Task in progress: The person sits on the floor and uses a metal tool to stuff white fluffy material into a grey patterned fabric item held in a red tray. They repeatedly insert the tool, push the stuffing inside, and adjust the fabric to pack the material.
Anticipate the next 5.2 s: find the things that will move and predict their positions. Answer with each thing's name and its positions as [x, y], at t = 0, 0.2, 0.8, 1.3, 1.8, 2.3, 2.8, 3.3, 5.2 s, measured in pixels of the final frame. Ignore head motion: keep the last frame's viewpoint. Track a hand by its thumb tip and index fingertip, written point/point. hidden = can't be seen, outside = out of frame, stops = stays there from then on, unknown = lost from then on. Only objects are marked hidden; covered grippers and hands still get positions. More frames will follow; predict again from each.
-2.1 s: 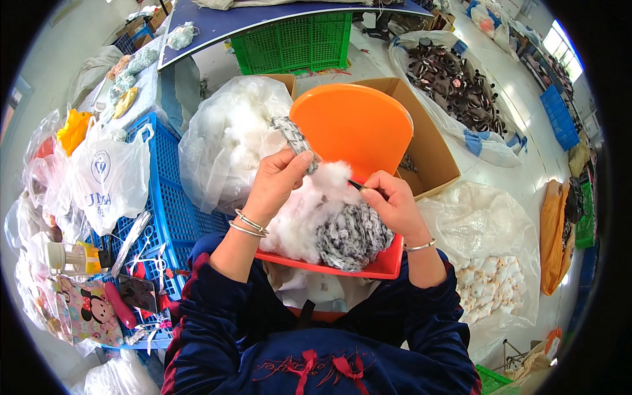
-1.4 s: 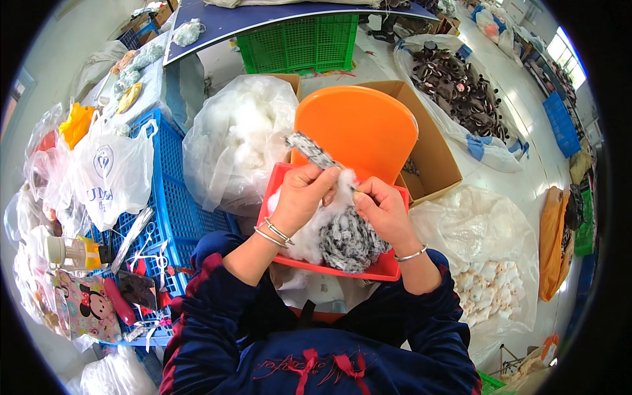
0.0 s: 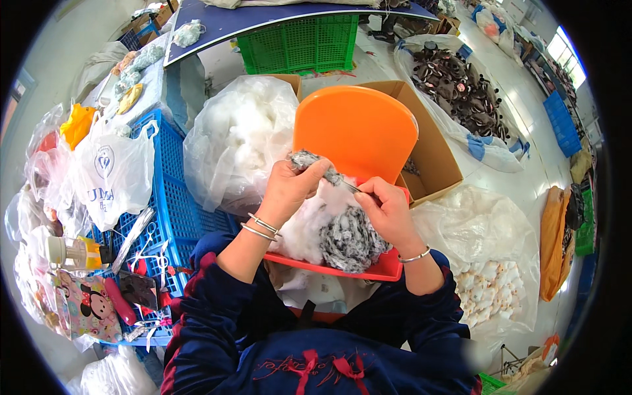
metal tweezers: [353, 188] [355, 194] [360, 185] [364, 178] [381, 161] [402, 152] [451, 146] [402, 148] [365, 178]
grey striped plush tail: [316, 165] [327, 172] [332, 178] [316, 164] [357, 192] [370, 186] [407, 181] [367, 173] [301, 161]
left hand: [325, 163]/[325, 172] [340, 178]/[336, 190] [344, 182]/[344, 191] [322, 161]/[332, 171] [359, 202]/[358, 218] [359, 205]/[365, 218] [358, 210]/[360, 217] [360, 208]/[356, 210] [324, 163]/[332, 170]
right hand: [357, 196]/[361, 195] [353, 198]/[356, 199] [351, 199]/[354, 199] [377, 194]/[376, 197] [367, 178]/[363, 180] [383, 164]/[381, 170] [432, 149]/[426, 155] [384, 163]/[374, 164] [379, 189]/[376, 186]

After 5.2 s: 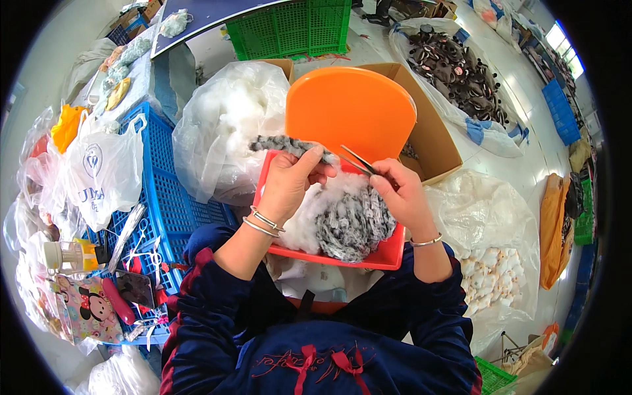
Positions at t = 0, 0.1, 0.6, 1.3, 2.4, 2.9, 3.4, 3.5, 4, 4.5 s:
metal tweezers: [361, 163] [360, 165] [356, 168] [357, 172] [358, 172] [354, 181] [354, 178] [359, 171] [358, 160] [358, 160]
grey striped plush tail: [293, 147] [293, 147] [292, 144] [303, 140] [294, 144] [310, 148] [310, 135] [298, 127] [317, 157] [326, 161]
left hand: [318, 148]/[327, 155] [316, 146]/[325, 153] [319, 147]/[328, 155] [325, 157]/[330, 165] [326, 162]/[327, 174] [336, 172]/[331, 183] [327, 162]/[323, 173] [317, 153]/[316, 162] [347, 175]/[342, 189] [320, 152]/[321, 160]
right hand: [377, 174]/[374, 171] [374, 181]/[373, 175] [372, 179]/[374, 174] [374, 183]/[378, 180] [375, 182]/[378, 180] [367, 190]/[371, 187] [370, 188]/[375, 185] [375, 185]/[379, 183] [351, 183]/[350, 184] [351, 186]/[349, 180]

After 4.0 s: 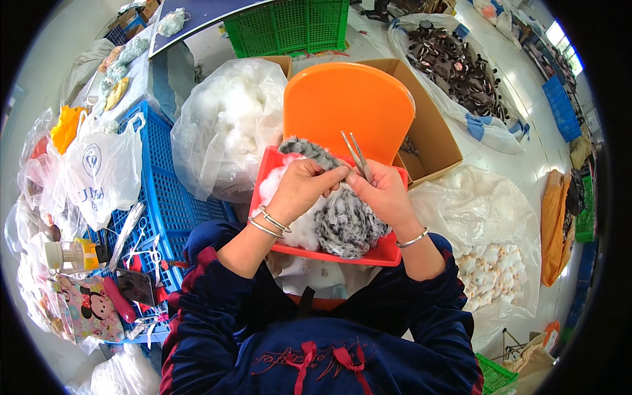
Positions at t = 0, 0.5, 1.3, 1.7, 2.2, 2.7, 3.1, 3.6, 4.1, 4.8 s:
metal tweezers: [357, 156] [356, 156] [392, 146] [325, 210] [365, 172] [395, 146] [398, 143] [377, 141] [363, 167] [351, 169]
grey striped plush tail: hidden hidden hidden hidden [361, 201] [354, 179] [355, 175] [338, 152] [308, 155] [292, 143]
left hand: [345, 171]/[340, 185] [318, 148]/[318, 156] [296, 132]/[307, 138] [298, 133]/[309, 138] [352, 192]/[356, 192] [341, 190]/[340, 192] [337, 190]/[338, 194] [335, 188]/[339, 192] [339, 174]/[337, 169] [324, 159]/[327, 155]
right hand: [349, 179]/[348, 180] [349, 182]/[347, 175] [386, 161]/[388, 163] [337, 218]/[332, 207] [364, 198]/[357, 192] [389, 168]/[381, 165] [384, 159]/[381, 162] [367, 161]/[358, 161] [349, 173]/[348, 170] [367, 180]/[368, 178]

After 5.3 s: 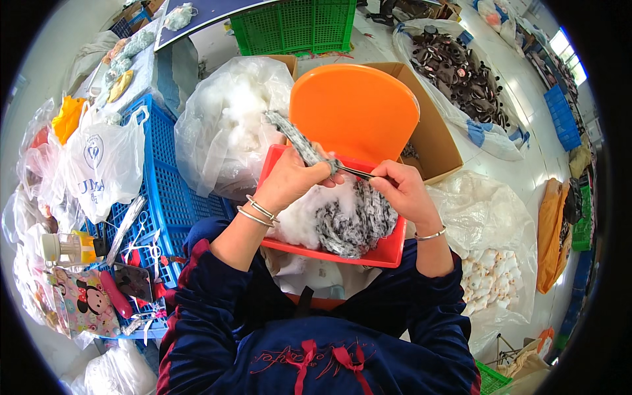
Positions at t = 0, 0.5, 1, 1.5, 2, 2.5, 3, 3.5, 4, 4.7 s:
metal tweezers: [357, 173] [362, 171] [361, 175] [360, 175] [359, 180] [354, 177] [349, 168] [342, 166] [366, 155] [376, 158]
grey striped plush tail: [300, 142] [305, 141] [305, 140] [305, 144] [311, 143] [308, 151] [316, 133] [306, 130] [279, 118] [328, 146]
left hand: [332, 164]/[335, 162] [330, 164]/[334, 161] [330, 166]/[332, 163] [334, 168]/[335, 165] [337, 172]/[332, 180] [345, 179]/[342, 175] [332, 151]/[327, 169] [323, 142]/[316, 163] [304, 126]/[305, 142] [340, 167]/[338, 186]
right hand: [373, 181]/[376, 182] [379, 180]/[381, 181] [378, 182]/[380, 184] [379, 183]/[382, 185] [377, 187]/[381, 188] [364, 185]/[367, 188] [361, 178]/[364, 181] [351, 174]/[353, 179] [359, 173]/[367, 170] [365, 181]/[358, 176]

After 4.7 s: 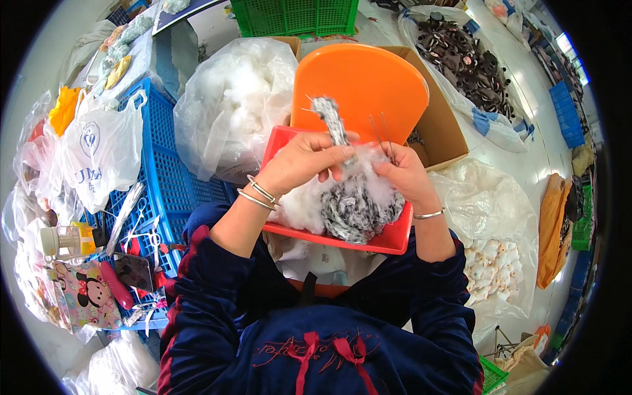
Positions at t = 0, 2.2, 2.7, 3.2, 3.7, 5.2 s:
metal tweezers: [384, 141] [372, 151] [369, 150] [364, 153] [361, 152] [357, 152]
grey striped plush tail: [335, 127] [318, 113] [314, 109] [307, 105] [311, 105] [312, 113]
tuft of white stuffing: [367, 159] [344, 137] [341, 133] [344, 138] [341, 138] [342, 153]
left hand: [348, 149]/[345, 168] [333, 133]/[337, 142] [329, 129]/[335, 135] [325, 123]/[318, 140] [328, 124]/[316, 147] [334, 133]/[340, 142]
right hand: [372, 164]/[366, 159] [377, 161]/[383, 157] [375, 162]/[381, 157] [375, 164]/[379, 163] [372, 163]/[376, 162] [365, 163]/[367, 163]

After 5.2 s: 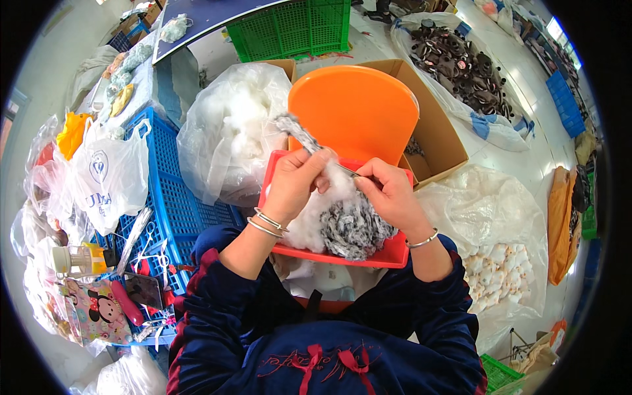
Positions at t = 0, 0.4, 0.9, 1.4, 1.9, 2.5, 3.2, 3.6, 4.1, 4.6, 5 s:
metal tweezers: [350, 172] [358, 173] [358, 168] [357, 162] [356, 157] [420, 130] [429, 131] [388, 150] [352, 162] stops
grey striped plush tail: [304, 138] [319, 149] [334, 157] [324, 160] [347, 184] [379, 168] [371, 145] [340, 159] [321, 174] [313, 181] [315, 178]
tuft of white stuffing: [336, 174] [347, 180] [348, 184] [341, 183] hidden hidden hidden hidden hidden hidden hidden
left hand: [326, 156]/[333, 163] [322, 151]/[318, 171] [333, 160]/[335, 168] [332, 159]/[334, 167] [357, 191]/[360, 200] [358, 183]/[364, 190] [332, 157]/[336, 153] [319, 148]/[330, 141] [321, 151]/[330, 152] stops
right hand: [358, 182]/[361, 182] [361, 180]/[365, 180] [357, 180]/[358, 181] [356, 183]/[355, 184] [352, 176]/[350, 179] [402, 144]/[401, 151] [409, 142]/[405, 147] [372, 170]/[370, 171] [363, 175]/[361, 175] [364, 181]/[366, 175] [364, 177]/[369, 176]

